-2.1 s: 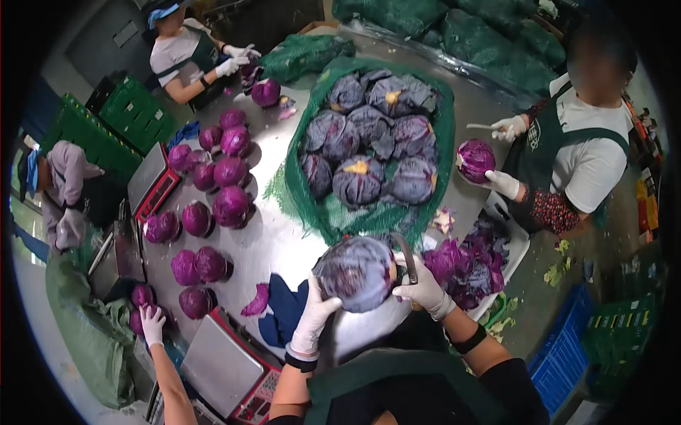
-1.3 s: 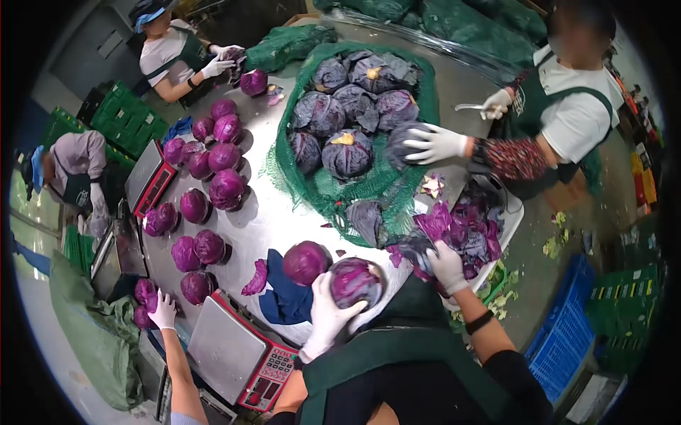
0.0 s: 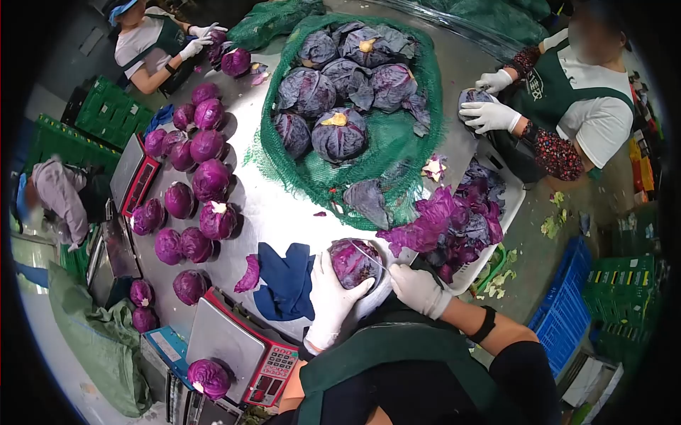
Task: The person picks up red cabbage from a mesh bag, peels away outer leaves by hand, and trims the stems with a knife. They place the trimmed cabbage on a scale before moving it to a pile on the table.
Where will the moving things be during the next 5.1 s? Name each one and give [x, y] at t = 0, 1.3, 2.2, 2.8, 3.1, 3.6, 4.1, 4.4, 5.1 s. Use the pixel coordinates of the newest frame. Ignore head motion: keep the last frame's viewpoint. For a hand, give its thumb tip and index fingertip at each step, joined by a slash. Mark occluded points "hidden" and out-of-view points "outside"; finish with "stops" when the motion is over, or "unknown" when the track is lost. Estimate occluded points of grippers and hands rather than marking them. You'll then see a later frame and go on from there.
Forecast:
red cabbage: [354, 266] [331, 301] [386, 282] [375, 280] [380, 262] [384, 260] [375, 275] [388, 273] [391, 283]
knife with wooden handle: [378, 262] [346, 251] [434, 209] [435, 211] [378, 249] [389, 198] [392, 246] [387, 230] [399, 219]
left hand: [371, 284]/[325, 251] [329, 288]/[303, 271] [387, 279]/[361, 250] [369, 281]/[349, 249] [382, 259]/[361, 234] [383, 258]/[358, 230] [385, 278]/[361, 247] [389, 275]/[361, 242] [390, 279]/[359, 252]
right hand: [389, 279]/[393, 275] [341, 254]/[341, 247] [433, 228]/[431, 209] [430, 217]/[429, 212] [393, 258]/[395, 223] [400, 210]/[398, 199] [395, 266]/[401, 234] [401, 249]/[394, 229] [404, 242]/[408, 223]

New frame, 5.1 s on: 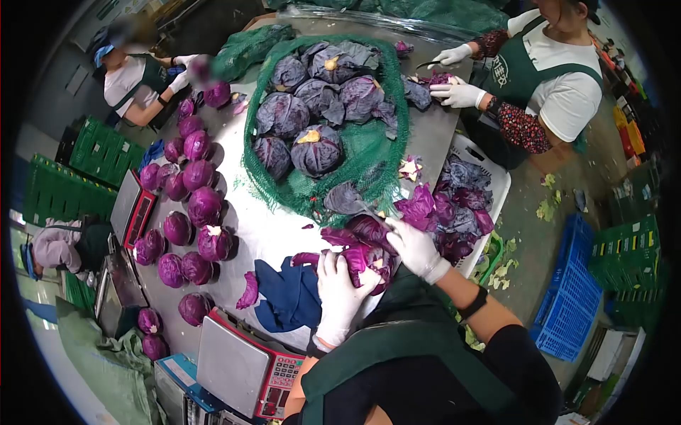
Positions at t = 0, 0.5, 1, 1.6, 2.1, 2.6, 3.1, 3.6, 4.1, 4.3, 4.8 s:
red cabbage: [362, 270] [367, 281] [356, 293] [310, 299] [260, 295] [220, 300] [133, 300] [133, 300] [133, 300] [133, 300] hidden
red cabbage: [316, 151] [316, 151] [316, 151] [316, 151] [316, 151] [316, 151] [316, 151] [316, 151] [310, 160] [330, 180] [295, 177]
knife with wooden handle: [378, 219] [380, 218] hidden hidden [361, 235] [348, 230] [360, 215] [344, 130] [362, 153] [368, 161] [373, 179]
peeled cabbage with white stem: [215, 242] [215, 242] [215, 242] [215, 242] [215, 242] [215, 242] [206, 250] [193, 297] [186, 332] stops
peeled red cabbage: [204, 206] [204, 206] [204, 206] [204, 206] [204, 206] [204, 206] [204, 206] [187, 225] [155, 251] stops
peeled red cabbage: [178, 227] [178, 227] [178, 227] [178, 227] [178, 227] [178, 227] [178, 227] [167, 234] [139, 276] stops
peeled red cabbage: [197, 267] [197, 267] [197, 267] [197, 267] [197, 267] [197, 267] [197, 267] [182, 259] [156, 302] hidden hidden
peeled red cabbage: [171, 270] [171, 270] [171, 270] [171, 270] [171, 270] [171, 270] [171, 270] [163, 265] [138, 287] [138, 287] hidden
bunch of purple cabbage leaves: [360, 233] [360, 233] [360, 233] [364, 254] [456, 221] hidden hidden hidden hidden hidden hidden
left hand: [377, 277]/[344, 255] [362, 305]/[345, 276] [363, 311]/[334, 276] [303, 306]/[305, 290] [282, 287]/[295, 267] [239, 297]/[253, 274] [232, 237]/[214, 228] [204, 230]/[204, 223] [216, 214]/[208, 199] [307, 186]/[295, 170] [337, 220]/[332, 208]
right hand: [385, 240]/[388, 222] [386, 232]/[393, 226] [350, 266]/[357, 250] [360, 254]/[356, 249] [363, 264]/[356, 250] [344, 237]/[337, 249] [355, 220]/[348, 227] [339, 144]/[335, 140] [321, 174]/[316, 152] [358, 186]/[365, 165] [352, 197]/[355, 173]

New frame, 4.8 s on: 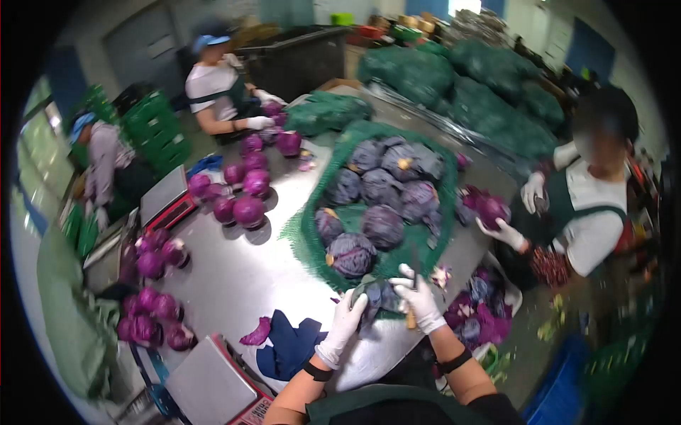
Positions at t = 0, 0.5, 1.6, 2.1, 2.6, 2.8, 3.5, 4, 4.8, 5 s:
red cabbage: [351, 256] [338, 258] [395, 276] [370, 343] [370, 342] [394, 331] [363, 359] [360, 354] stops
knife with wooden handle: [414, 278] hidden [430, 273] [397, 323] [397, 326] [397, 327] [397, 331] [403, 322] [411, 307] [413, 303]
gray-purple outer cabbage leaf: [379, 297] [364, 344] [364, 344] hidden hidden hidden hidden hidden hidden hidden
left hand: [375, 303]/[372, 292] [311, 265]/[313, 260] [383, 285]/[373, 266] [368, 364]/[349, 329] [369, 349]/[360, 326] [393, 356]/[381, 322] [370, 366]/[348, 340] [367, 364]/[337, 342] [353, 366]/[334, 337] [353, 360]/[339, 339]
right hand: [393, 289]/[400, 269] [355, 281]/[352, 256] [414, 284]/[417, 266] [389, 345]/[388, 325] [370, 355]/[375, 321] [403, 339]/[416, 308] [390, 339]/[393, 341] [398, 364]/[401, 358] [382, 353]/[377, 338] [406, 323]/[405, 318]

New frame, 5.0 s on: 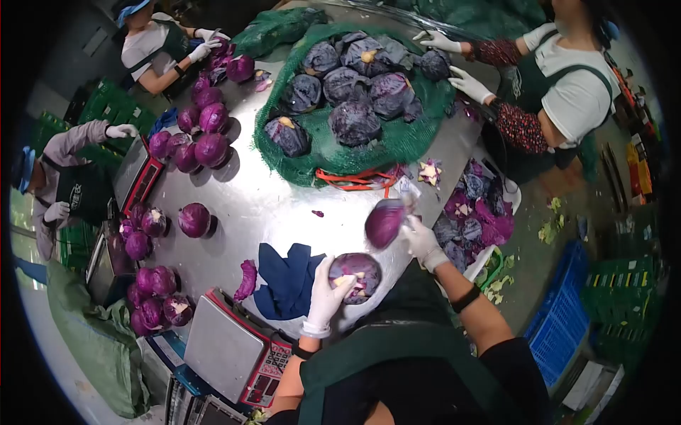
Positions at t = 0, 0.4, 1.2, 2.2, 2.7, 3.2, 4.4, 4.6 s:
red cabbage: [354, 277] [359, 278] [353, 281] [348, 272] [352, 278] [358, 290] [328, 281] [323, 269]
knife with wooden handle: [404, 207] [383, 238] [394, 228] [349, 256] hidden hidden [378, 225] [415, 221]
purple cabbage leaf: hidden hidden [381, 249] [349, 223] stops
purple cabbage leaf: hidden hidden hidden hidden hidden hidden [378, 271] [402, 242]
left hand: [351, 282]/[332, 261] [359, 284]/[333, 264] [352, 289]/[327, 272] [362, 280]/[325, 261] [363, 297]/[328, 263] [368, 317]/[337, 278] [297, 281]/[318, 262] [292, 273]/[319, 258]
right hand: [401, 231]/[399, 225] [387, 261]/[387, 246] [393, 244]/[393, 244] [364, 267]/[367, 248] [363, 275]/[365, 246] [351, 270]/[352, 259] [390, 273]/[378, 263] [407, 251]/[402, 233]

